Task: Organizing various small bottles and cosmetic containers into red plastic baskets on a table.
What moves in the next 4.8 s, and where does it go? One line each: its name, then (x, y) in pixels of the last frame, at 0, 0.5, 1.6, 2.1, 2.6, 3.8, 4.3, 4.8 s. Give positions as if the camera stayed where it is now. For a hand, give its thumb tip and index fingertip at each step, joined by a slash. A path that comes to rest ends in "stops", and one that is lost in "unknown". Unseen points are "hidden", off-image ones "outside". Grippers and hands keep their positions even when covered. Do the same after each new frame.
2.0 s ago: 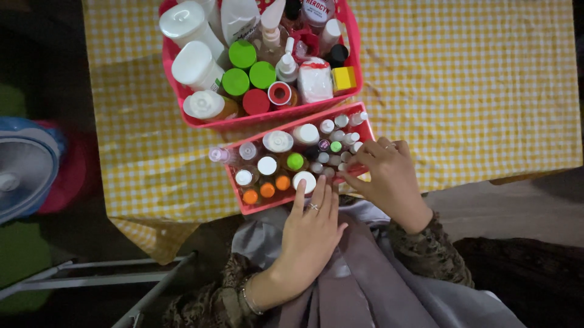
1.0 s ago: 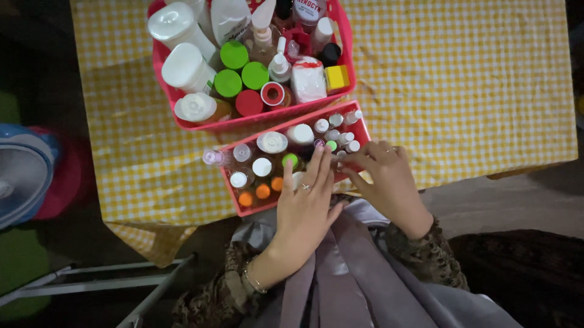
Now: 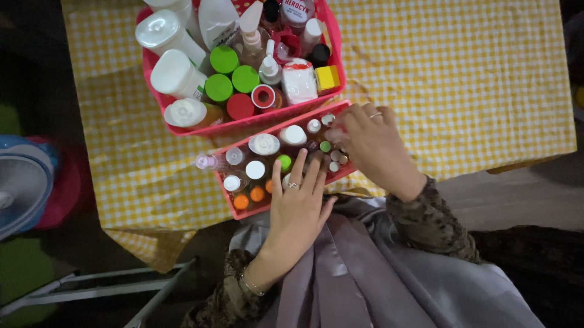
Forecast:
slim yellow spray vial with clear cap: (338, 136) (384, 128) (339, 160) hidden hidden hidden hidden hidden
slim pinkish spray vial with white cap: (339, 139) (339, 139) (339, 139) (339, 139) (339, 135) (360, 127) (336, 137) hidden
left hand: (336, 197)/(323, 170) (334, 154)/(341, 143) (324, 133)/(325, 129) (318, 170)/(320, 163) (338, 208)/(337, 184) (355, 209)/(344, 175) stops
right hand: (338, 148)/(341, 128) (413, 116)/(415, 110) (335, 157)/(332, 149) (373, 136)/(372, 134) (348, 140)/(339, 125) (368, 124)/(384, 114) (333, 142)/(344, 130) (338, 152)/(316, 133)

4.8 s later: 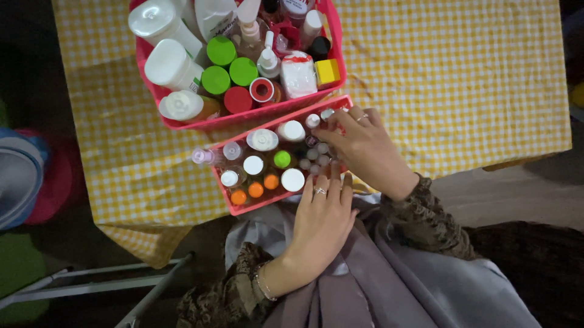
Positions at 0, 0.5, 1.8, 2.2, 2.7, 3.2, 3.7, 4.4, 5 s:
slim vial with green cap: (329, 134) (334, 134) hidden (360, 150) (329, 164) (327, 162) (325, 160) (326, 162) (333, 154)
dark vial with silver-purple cap: (311, 140) (311, 140) hidden (326, 159) (312, 166) (290, 165) (309, 174) stops
left hand: (354, 208)/(344, 172) (356, 221)/(347, 193) (309, 187)/(289, 176) (301, 193)/(286, 171) (303, 178)/(298, 164) (302, 169)/(298, 155) (305, 175)/(305, 164) (300, 180)/(299, 165) (297, 181)/(298, 155)
right hand: (338, 147)/(316, 127) (339, 145)/(333, 130) (326, 147)/(321, 146) (339, 168)/(337, 142) (310, 173)/(307, 151) (324, 181)/(309, 162) (319, 167)/(316, 149) (321, 172)/(316, 153) (336, 154)/(339, 137)

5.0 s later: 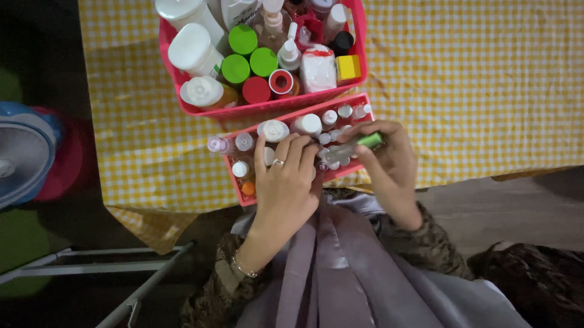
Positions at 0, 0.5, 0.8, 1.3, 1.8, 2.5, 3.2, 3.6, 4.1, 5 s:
slim vial with green cap: (354, 147) (325, 159) (321, 159) hidden hidden hidden hidden hidden hidden hidden
left hand: (313, 173)/(316, 147) (316, 183)/(316, 147) (333, 149)/(329, 137) (349, 146)/(352, 137) (349, 161)/(352, 145) (355, 168)/(355, 146) (355, 165)/(359, 142) (343, 164)/(357, 142) (344, 167)/(356, 144) (345, 165)/(352, 144)
right hand: (355, 148)/(360, 131) (317, 162)/(325, 148) (325, 163)/(321, 165) (389, 137)/(390, 136) (364, 162)/(361, 151) (372, 155)/(374, 137) (367, 144)/(373, 129) (378, 152)/(382, 153) (371, 155)/(380, 148) (367, 157)/(374, 151)

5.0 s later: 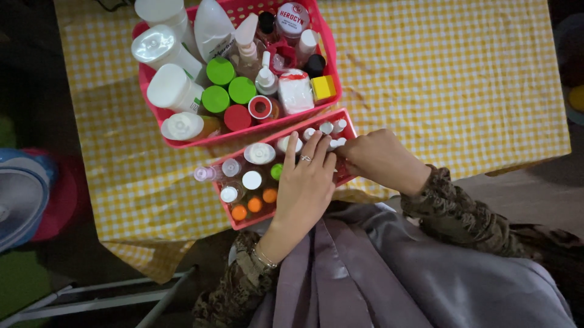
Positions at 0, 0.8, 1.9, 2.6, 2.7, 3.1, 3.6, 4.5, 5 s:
amber bottle with oval white cap: (190, 127) (190, 127) (190, 127) (190, 127) (190, 127) (190, 127) (190, 127) (151, 102) (152, 102)
left hand: (327, 177)/(331, 156) (328, 176)/(332, 154) (342, 173)/(337, 154) (207, 68)/(209, 40) (225, 70)/(224, 49) (225, 77)/(220, 65) (223, 60)/(222, 64) (166, 91)/(104, 54) (173, 85)/(101, 49)
right hand: (349, 166)/(356, 160) (360, 159)/(360, 160) (350, 168)/(352, 163) (264, 50)/(237, 36) (258, 54)/(236, 39) (252, 49)/(236, 33) (251, 89)/(256, 70) (225, 74)/(192, 42) (232, 76)/(191, 68)

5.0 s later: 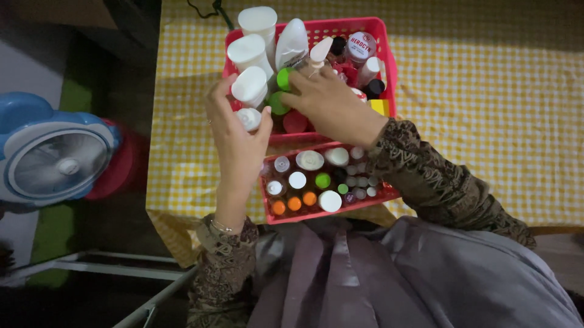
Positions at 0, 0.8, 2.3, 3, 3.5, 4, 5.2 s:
left hand: (272, 109)/(237, 76) (272, 120)/(242, 99) (254, 82)/(247, 43) (259, 81)/(249, 40) (264, 76)/(253, 47) (305, 56)/(292, 40) (345, 99)/(347, 83)
right hand: (313, 110)/(284, 99) (287, 117)/(277, 100) (278, 90)/(276, 79) (361, 36)/(346, 24) (349, 50)/(337, 32) (364, 56)/(355, 36) (382, 72)/(379, 59)

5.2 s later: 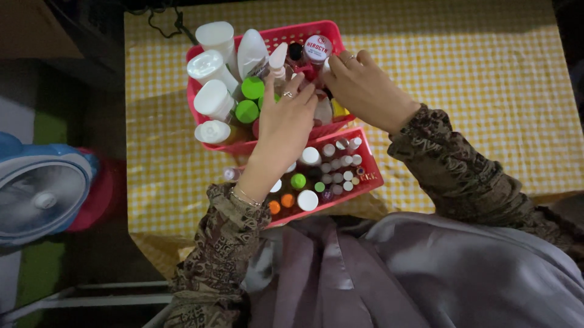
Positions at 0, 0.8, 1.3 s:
left hand: (309, 111)/(310, 96) (321, 113)/(320, 105) (315, 113)/(320, 106)
right hand: (341, 82)/(336, 71) (348, 91)/(336, 71) (347, 96)/(345, 92)

